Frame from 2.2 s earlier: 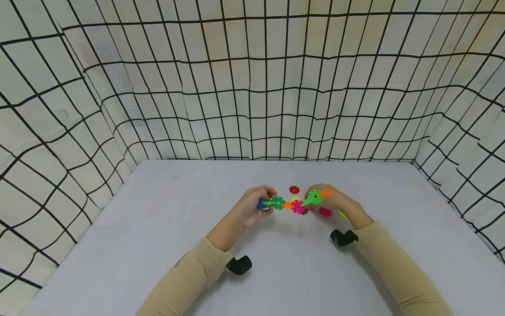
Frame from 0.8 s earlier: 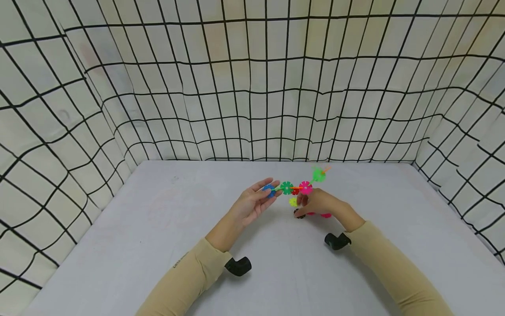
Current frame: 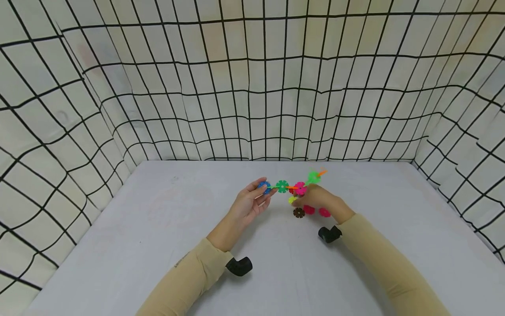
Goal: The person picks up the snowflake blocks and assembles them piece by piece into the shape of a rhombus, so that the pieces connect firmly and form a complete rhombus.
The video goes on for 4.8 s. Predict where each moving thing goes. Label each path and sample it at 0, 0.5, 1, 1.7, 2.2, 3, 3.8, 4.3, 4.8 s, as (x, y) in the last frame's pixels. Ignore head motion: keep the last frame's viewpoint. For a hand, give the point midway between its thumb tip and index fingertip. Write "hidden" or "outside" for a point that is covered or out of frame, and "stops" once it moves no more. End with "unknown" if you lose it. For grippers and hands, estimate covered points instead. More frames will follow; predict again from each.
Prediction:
multicolored snowflake block chain: (291, 188) (289, 188) (287, 188) (288, 200) (291, 212) (293, 214) (294, 213) (295, 214) (291, 206)
yellow snowflake block: (293, 200) (293, 197) (295, 180) (295, 179) (288, 184) (283, 188) (282, 190) (283, 191) (276, 187)
left hand: (257, 181) (254, 180) (251, 178) (255, 183) (262, 188) (263, 190) (265, 190) (266, 190) (260, 188)
right hand: (288, 200) (287, 193) (291, 179) (288, 178) (281, 184) (278, 189) (278, 193) (278, 192) (287, 187)

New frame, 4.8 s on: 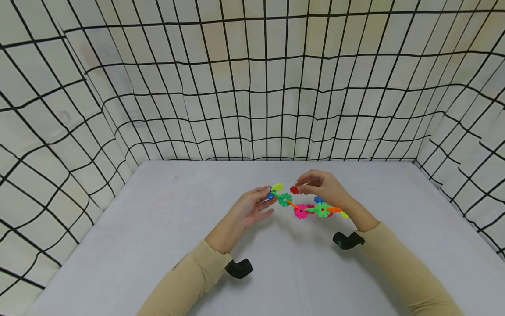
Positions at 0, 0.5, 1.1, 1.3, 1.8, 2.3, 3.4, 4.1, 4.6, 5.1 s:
multicolored snowflake block chain: (293, 205) (296, 197) (297, 182) (294, 177) (295, 176) (290, 184) (292, 188) stops
pink snowflake block: (310, 208) (310, 208) (311, 207) (311, 205) (307, 193) (292, 173) (282, 176) (284, 176) (284, 178) (279, 180)
right hand: (288, 186) (300, 202) (301, 206) (302, 201) (297, 191) (282, 170) (272, 171) (273, 172) (273, 174) (276, 167)

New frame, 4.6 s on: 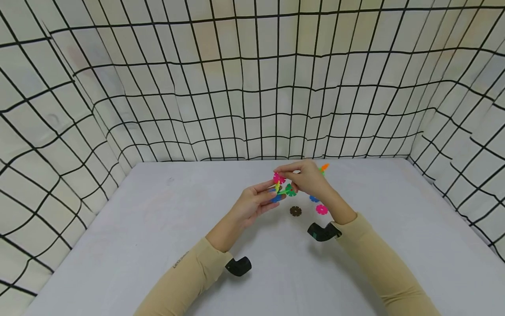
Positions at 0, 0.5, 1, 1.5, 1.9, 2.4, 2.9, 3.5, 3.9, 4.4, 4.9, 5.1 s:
multicolored snowflake block chain: (290, 190) (288, 189) (285, 186) (276, 183) (273, 183) (275, 186) (274, 188) (278, 193) (281, 197) (282, 201) (282, 206) (281, 208)
yellow snowflake block: (278, 187) (274, 188) (270, 187) (255, 182) (254, 182) (253, 186) (252, 187) (256, 189) (260, 190) stops
pink snowflake block: (279, 177) (274, 179) (268, 179) (255, 174) (254, 174) (254, 177) (255, 178) (259, 180) (264, 181) (266, 184) stops
brown snowflake block: (295, 211) (295, 211) (295, 211) (295, 211) (295, 211) (294, 210) (295, 211) (290, 188) (282, 176) (276, 176) (276, 179) (276, 180)
left hand: (266, 186) (265, 187) (259, 183) (245, 177) (243, 177) (243, 179) (244, 180) (248, 182) (252, 183) (255, 185) stops
right hand: (268, 174) (270, 167) (282, 170) (290, 177) (285, 206) (285, 211) (286, 209) (281, 185) (274, 174) (269, 173) (269, 177) (269, 179)

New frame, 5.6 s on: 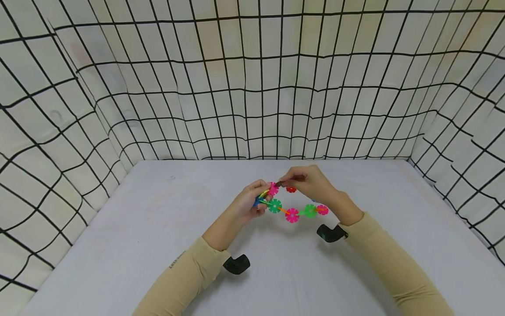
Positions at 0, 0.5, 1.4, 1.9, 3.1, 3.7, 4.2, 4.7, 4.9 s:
multicolored snowflake block chain: (282, 210) (286, 211) (283, 198) (284, 195) (278, 190) (282, 190) stops
pink snowflake block: (273, 189) (275, 190) (266, 185) (263, 190) (260, 189) (264, 189) (261, 192) stops
brown snowflake block: (279, 183) (281, 183) (270, 177) (264, 179) stops
right hand: (272, 184) (273, 183) (301, 170) (308, 185) (303, 205) (301, 200) stops

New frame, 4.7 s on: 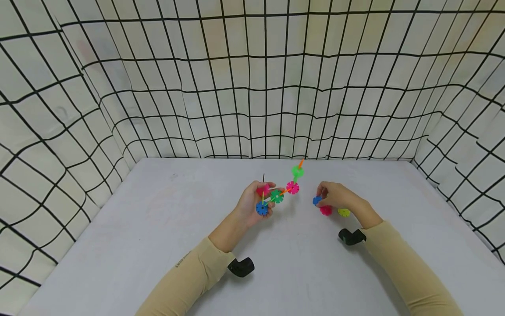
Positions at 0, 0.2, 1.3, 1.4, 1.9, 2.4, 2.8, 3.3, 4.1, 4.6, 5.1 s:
blue snowflake block: (317, 200) (316, 202) (295, 200) (294, 201) (292, 199) (292, 199) (293, 200) (294, 201) (293, 200) (293, 201) (304, 184)
right hand: (307, 201) (304, 200) (282, 190) (282, 190) (279, 188) (280, 187) (280, 188) (281, 188) (280, 190) (280, 190) (291, 175)

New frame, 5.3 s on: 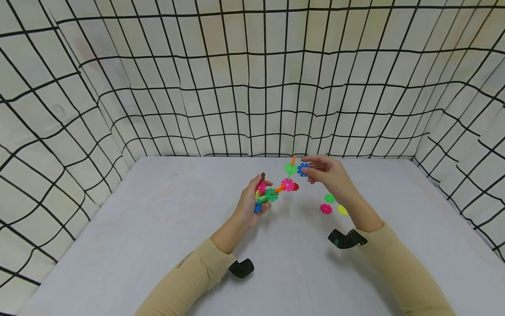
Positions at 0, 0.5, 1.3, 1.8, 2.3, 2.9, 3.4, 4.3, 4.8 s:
blue snowflake block: (303, 169) (282, 166) (272, 171) (272, 171) (274, 173) (271, 172) (264, 167) stops
right hand: (291, 165) (272, 163) (259, 166) (259, 166) (260, 167) (261, 164) (286, 151) (286, 181) (283, 185)

